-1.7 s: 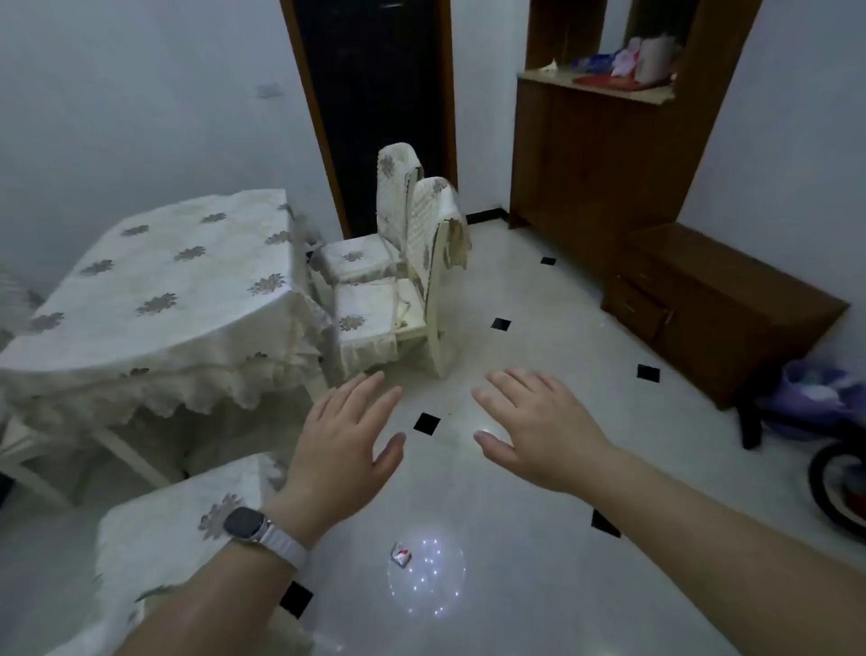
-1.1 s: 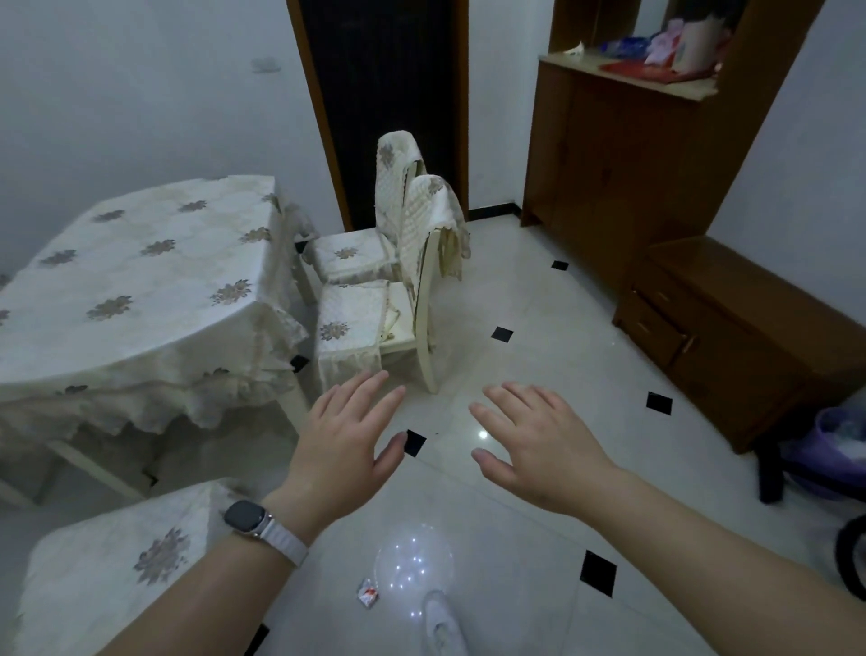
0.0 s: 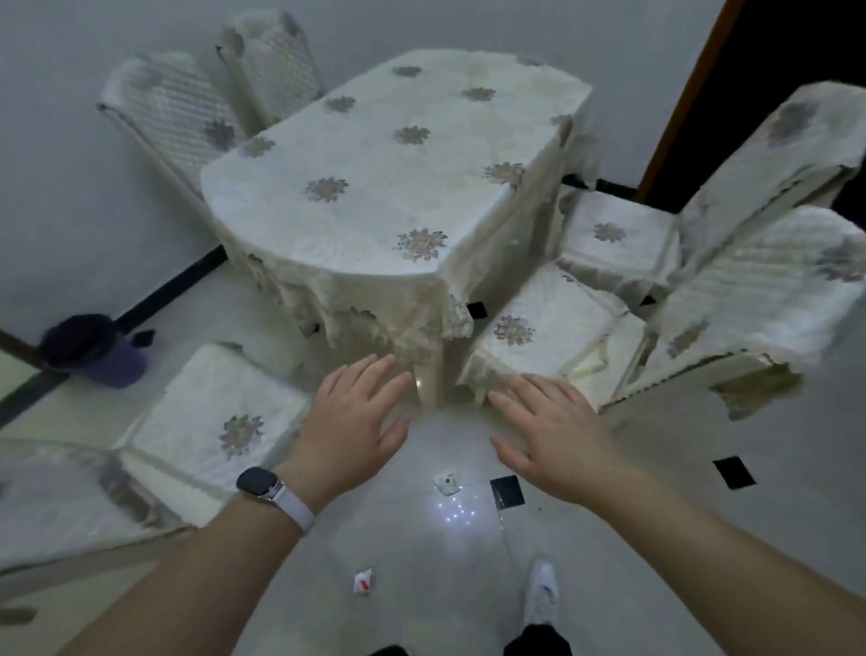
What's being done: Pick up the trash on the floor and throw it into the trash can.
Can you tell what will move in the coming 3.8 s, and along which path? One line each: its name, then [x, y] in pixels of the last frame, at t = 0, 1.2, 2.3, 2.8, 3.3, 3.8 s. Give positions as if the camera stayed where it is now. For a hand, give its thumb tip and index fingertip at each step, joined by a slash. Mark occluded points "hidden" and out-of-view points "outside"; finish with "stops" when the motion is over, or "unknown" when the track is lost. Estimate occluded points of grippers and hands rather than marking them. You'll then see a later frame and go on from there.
small red and white wrapper: [363, 582] [363, 582] [375, 568] [377, 536] [303, 524] [75, 640]
flattened white floral paper cup: [447, 483] [447, 483] [446, 475] [425, 491] [349, 475] [173, 546]
left hand: [402, 418]/[400, 381] [362, 536]/[350, 530] [382, 561]/[366, 573] [384, 528]/[373, 537] [312, 517]/[302, 521] [102, 619]/[73, 629]
right hand: [498, 437]/[500, 404] [423, 497]/[425, 477] [438, 484]/[450, 460] [424, 494]/[426, 488] [348, 477]/[349, 471] [168, 558]/[166, 546]

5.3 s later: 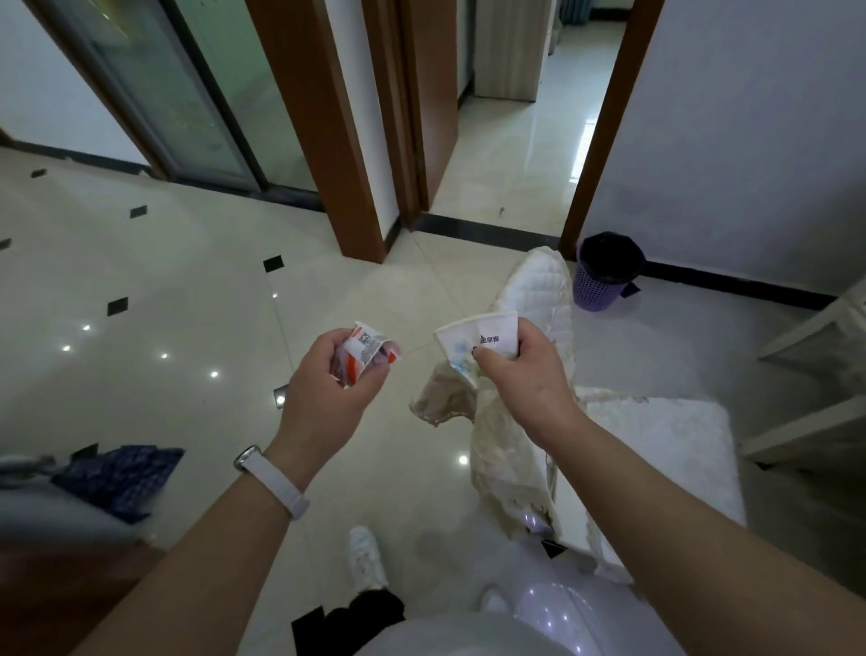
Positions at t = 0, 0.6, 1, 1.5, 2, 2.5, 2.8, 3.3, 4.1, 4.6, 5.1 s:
small red and white wrapper: [364, 352] [300, 223] [329, 196] [396, 124] [494, 106] [565, 75] [588, 84] [640, 89] [628, 206] [599, 255] [604, 260]
flattened white floral paper cup: [476, 341] [396, 230] [422, 212] [476, 141] [559, 135] [608, 96] [619, 107] [674, 128] [646, 219] [610, 261] [619, 256]
left hand: [383, 360]/[364, 339] [289, 205]/[282, 195] [316, 174]/[313, 166] [396, 101]/[393, 94] [494, 80]/[494, 75] [561, 45]/[563, 39] [584, 54]/[588, 49] [652, 62]/[654, 56] [638, 188]/[641, 186] [605, 240]/[607, 241] [638, 211]/[648, 212]
right hand: [481, 348]/[485, 337] [369, 216]/[371, 206] [396, 193]/[395, 179] [461, 115]/[467, 102] [546, 107]/[555, 99] [597, 67]/[606, 63] [611, 80]/[618, 75] [676, 101]/[678, 103] [650, 202]/[651, 206] [617, 252]/[620, 257] [642, 222]/[647, 233]

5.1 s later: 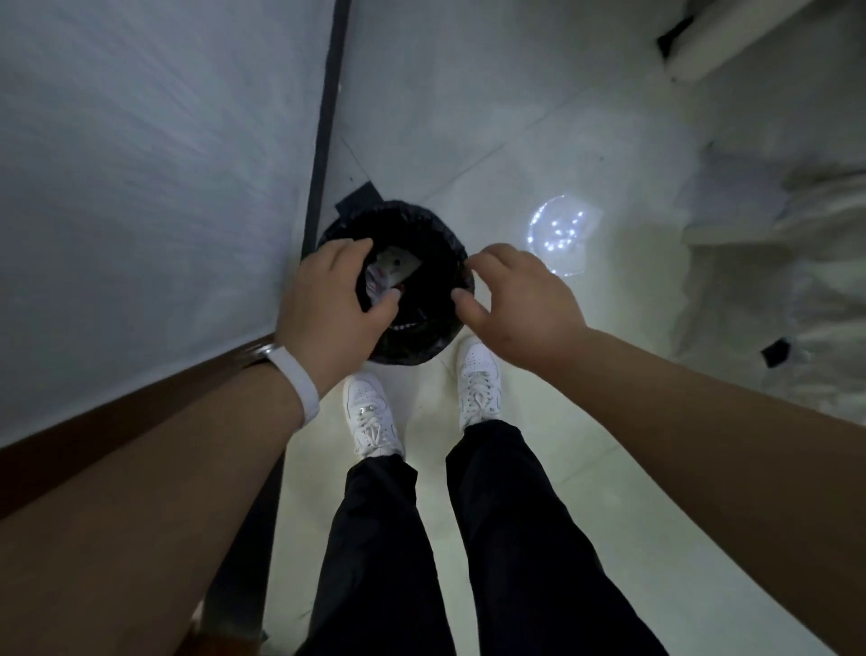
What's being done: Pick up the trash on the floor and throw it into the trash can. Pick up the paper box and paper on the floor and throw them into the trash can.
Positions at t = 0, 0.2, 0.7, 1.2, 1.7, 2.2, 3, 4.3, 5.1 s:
left hand: [394, 289]/[365, 242] [440, 233]/[403, 153] unknown
right hand: [457, 287]/[470, 262] [522, 260]/[545, 221] unknown

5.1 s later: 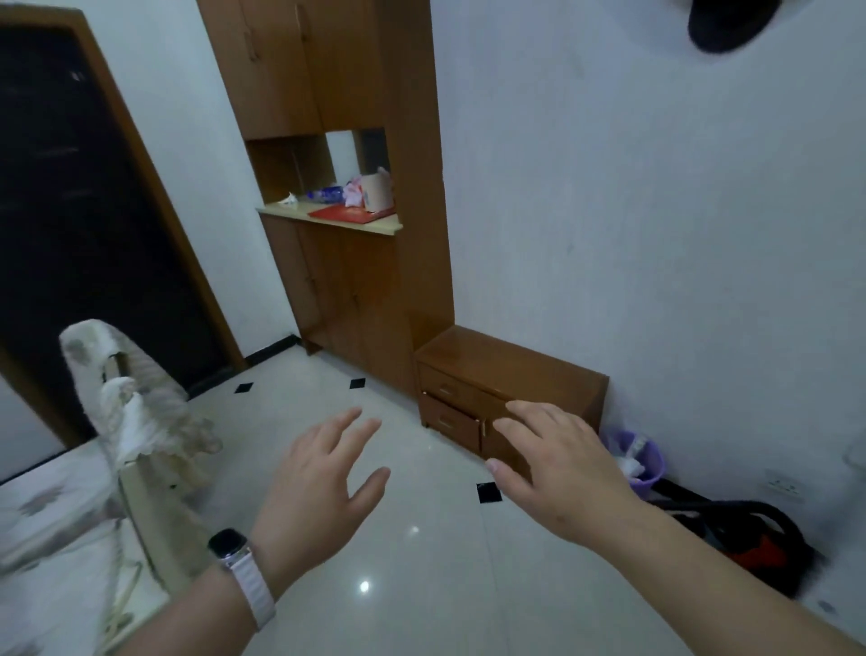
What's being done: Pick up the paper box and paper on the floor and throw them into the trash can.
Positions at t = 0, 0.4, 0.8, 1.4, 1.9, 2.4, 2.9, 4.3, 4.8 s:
left hand: [385, 472]/[374, 424] [358, 388]/[347, 365] [328, 313]/[322, 303] [312, 273]/[303, 266] [292, 250]/[281, 246] [246, 255]/[239, 252] [212, 252]/[206, 249] [101, 257]/[89, 255] [39, 273]/[25, 275]
right hand: [496, 463]/[503, 439] [431, 378]/[439, 368] [381, 301]/[389, 296] [352, 265]/[353, 260] [323, 242]/[320, 240] [267, 237]/[266, 237] [231, 239]/[231, 238] [121, 244]/[116, 245] [55, 253]/[42, 259]

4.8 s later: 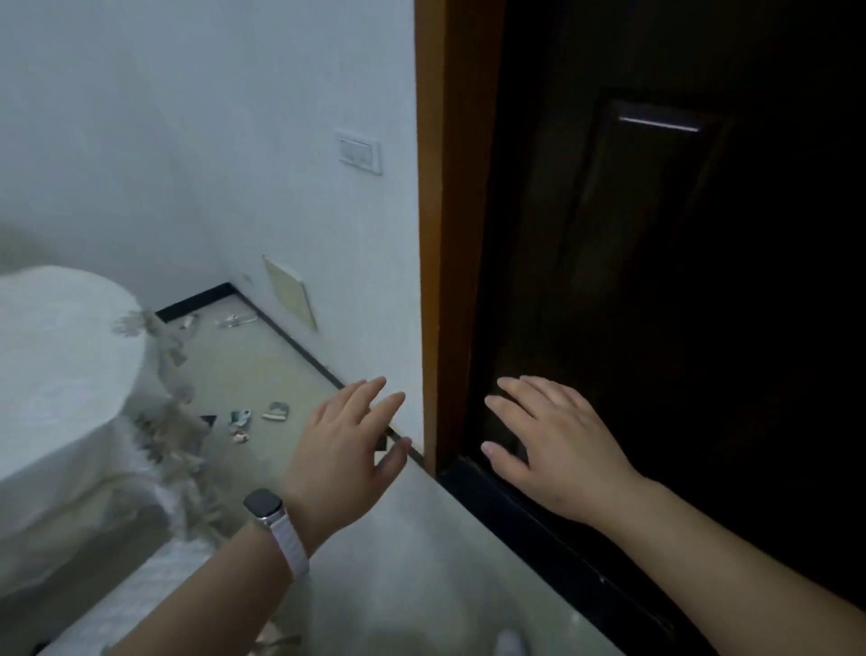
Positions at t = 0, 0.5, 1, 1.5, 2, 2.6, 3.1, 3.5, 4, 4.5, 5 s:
green, red and white wrappers: [241, 425] [241, 425] [241, 425] [241, 425] [241, 425] [241, 425] [241, 425] [241, 425] [244, 430] [248, 421] [240, 355]
flattened gray paper cup: [276, 411] [276, 411] [276, 411] [276, 411] [276, 411] [276, 411] [276, 411] [276, 411] [274, 414] [271, 406] [255, 341]
left hand: [403, 443]/[395, 404] [364, 321]/[348, 304] [271, 294]/[259, 285] [199, 248]/[190, 243] [174, 238]/[164, 240] [205, 279]/[198, 284] [234, 370]/[230, 377] [240, 399]/[235, 405] [246, 437]/[241, 428] [249, 412]/[247, 420] [234, 345]/[237, 351]
right hand: [487, 441]/[480, 391] [415, 302]/[413, 291] [312, 261]/[313, 255] [227, 222]/[233, 217] [193, 227]/[195, 230] [217, 272]/[222, 273] [249, 353]/[250, 352] [266, 388]/[267, 384] [282, 414]/[270, 407] [273, 404]/[273, 402] [256, 341]/[259, 341]

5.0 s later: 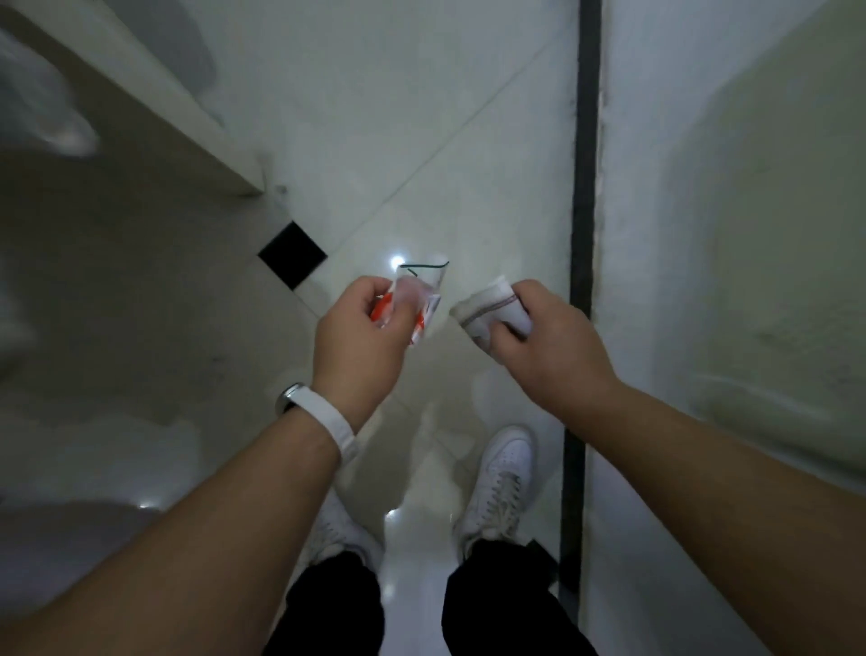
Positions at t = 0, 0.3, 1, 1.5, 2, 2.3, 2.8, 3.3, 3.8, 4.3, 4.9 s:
green, red and white wrappers: [413, 295] [406, 210] hidden hidden hidden hidden hidden hidden hidden hidden hidden
flattened gray paper cup: [490, 311] [546, 252] hidden hidden hidden hidden hidden hidden hidden hidden hidden
left hand: [409, 279]/[406, 306] [388, 183]/[379, 240] unknown
right hand: [494, 315]/[501, 314] [555, 262]/[572, 251] unknown

